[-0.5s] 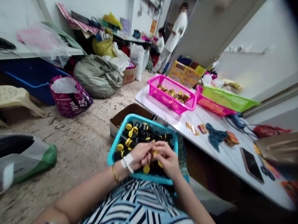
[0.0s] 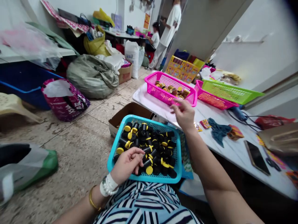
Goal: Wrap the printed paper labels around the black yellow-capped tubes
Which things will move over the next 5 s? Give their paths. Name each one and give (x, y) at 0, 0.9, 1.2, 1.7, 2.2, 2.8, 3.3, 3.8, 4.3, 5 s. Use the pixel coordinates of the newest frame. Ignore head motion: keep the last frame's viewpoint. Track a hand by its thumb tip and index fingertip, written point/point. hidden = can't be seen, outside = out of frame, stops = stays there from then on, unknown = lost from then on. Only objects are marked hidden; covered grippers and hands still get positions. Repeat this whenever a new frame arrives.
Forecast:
printed orange label: hidden (192, 121) (180, 125) (149, 152) (160, 131) (150, 141) (150, 145) (141, 146) (136, 143) (146, 140)
printed orange label: hidden hidden hidden (150, 145) (164, 119) (175, 115) stops
black yellow-capped tube: hidden hidden hidden hidden hidden hidden hidden hidden (145, 129) (156, 138)
left hand: (145, 152)/(145, 154) (144, 145)/(144, 143) (152, 140)/(152, 141) (150, 149)/(148, 156) (160, 129)/(155, 131) (147, 135)/(147, 138) (144, 147)/(147, 148) (141, 144)/(140, 147) (137, 142)/(136, 144) (146, 138)/(144, 139)
right hand: (173, 104)/(172, 98) (196, 122)/(195, 124) (182, 127)/(182, 127) (152, 147)/(149, 143) (165, 118)/(164, 123) (153, 139)/(153, 147) (155, 143)/(155, 153) (147, 143)/(147, 151) (145, 132)/(143, 123) (157, 141)/(157, 135)

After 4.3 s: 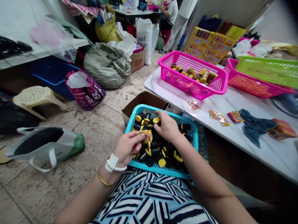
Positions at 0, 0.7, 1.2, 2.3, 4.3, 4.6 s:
printed orange label: (147, 136) (158, 133) (159, 134) (164, 135) (195, 79) hidden
black yellow-capped tube: (157, 120) (169, 132) (167, 136) (167, 137) (198, 80) hidden
left hand: (147, 135)/(146, 136) (158, 131)/(155, 132) (158, 130)/(156, 132) (166, 138)/(166, 135) (159, 144)/(158, 145) (153, 144)/(153, 145)
right hand: (156, 124)/(154, 114) (169, 134)/(170, 128) (165, 140)/(167, 133) (168, 143)/(170, 136) (190, 80)/(192, 72) (161, 128)/(158, 127)

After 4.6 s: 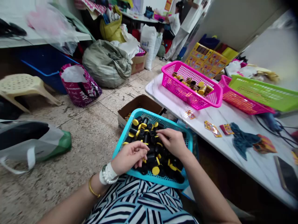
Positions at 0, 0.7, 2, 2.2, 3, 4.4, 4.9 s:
printed orange label: (190, 114) (190, 114) (186, 109) (186, 109) (160, 138) stops
left hand: (151, 149)/(150, 150) (133, 127)/(133, 130) unknown
right hand: (158, 133)/(155, 132) (184, 129)/(181, 127) (189, 109)/(187, 109) (191, 110)/(188, 106) (165, 139)/(161, 140) (163, 142)/(159, 146) (161, 144)/(159, 148)

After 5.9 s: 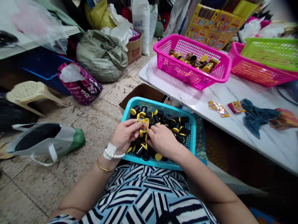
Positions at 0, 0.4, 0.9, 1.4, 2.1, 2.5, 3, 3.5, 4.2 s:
printed orange label: (144, 124) (146, 124) (153, 125) (157, 125) (157, 126) (158, 131) (160, 129) stops
left hand: (145, 123)/(143, 124) (146, 122)/(144, 123) (153, 122)/(151, 123) (154, 122)/(154, 123) (163, 128)/(162, 123) (164, 134)/(166, 126) (160, 133)/(162, 127) (162, 129)/(161, 126) (164, 120)/(163, 126)
right hand: (147, 141)/(148, 137) (163, 129)/(163, 121) (164, 127)/(166, 123) (163, 131)/(169, 124) (163, 135)/(163, 126) (164, 136)/(165, 126) (163, 136)/(165, 126) (162, 134)/(165, 125) (164, 132)/(164, 125)

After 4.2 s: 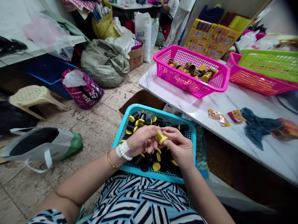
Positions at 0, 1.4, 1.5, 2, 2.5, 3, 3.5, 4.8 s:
printed orange label: hidden hidden hidden hidden hidden (215, 111) (197, 101) (164, 121)
printed orange label: hidden hidden hidden hidden hidden hidden (199, 105) (187, 105)
left hand: (162, 129)/(162, 135) (128, 126)/(129, 121) (129, 127)/(131, 122) (141, 136)/(140, 133) unknown
right hand: (163, 141)/(163, 134) (153, 131)/(140, 125) (165, 132)/(156, 124) (222, 113)/(221, 109) (215, 114)/(216, 111) (212, 110)/(214, 108) (195, 102)/(196, 101) (168, 127)/(165, 125)

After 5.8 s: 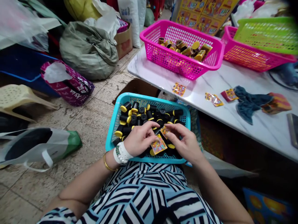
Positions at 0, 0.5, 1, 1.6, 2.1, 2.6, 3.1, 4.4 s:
printed orange label: (158, 145) (157, 138) (149, 136) (148, 137) (150, 135) (143, 135) (131, 134) (146, 128)
printed orange label: (165, 131) (162, 132) (158, 132) (158, 132) (158, 132) (158, 132) (158, 132) hidden
left hand: (158, 138)/(160, 128) (150, 138)/(151, 142) (141, 136)/(142, 140) (141, 136)/(144, 136) (147, 139)/(147, 140) (140, 138)/(139, 138) (129, 134)/(129, 133) (146, 126)/(144, 129)
right hand: (166, 133)/(165, 129) (160, 127)/(161, 138) (151, 138)/(154, 143) (154, 136)/(152, 140) (152, 139)/(151, 143) (151, 136)/(150, 140) (143, 148)/(141, 139) (155, 129)/(158, 124)

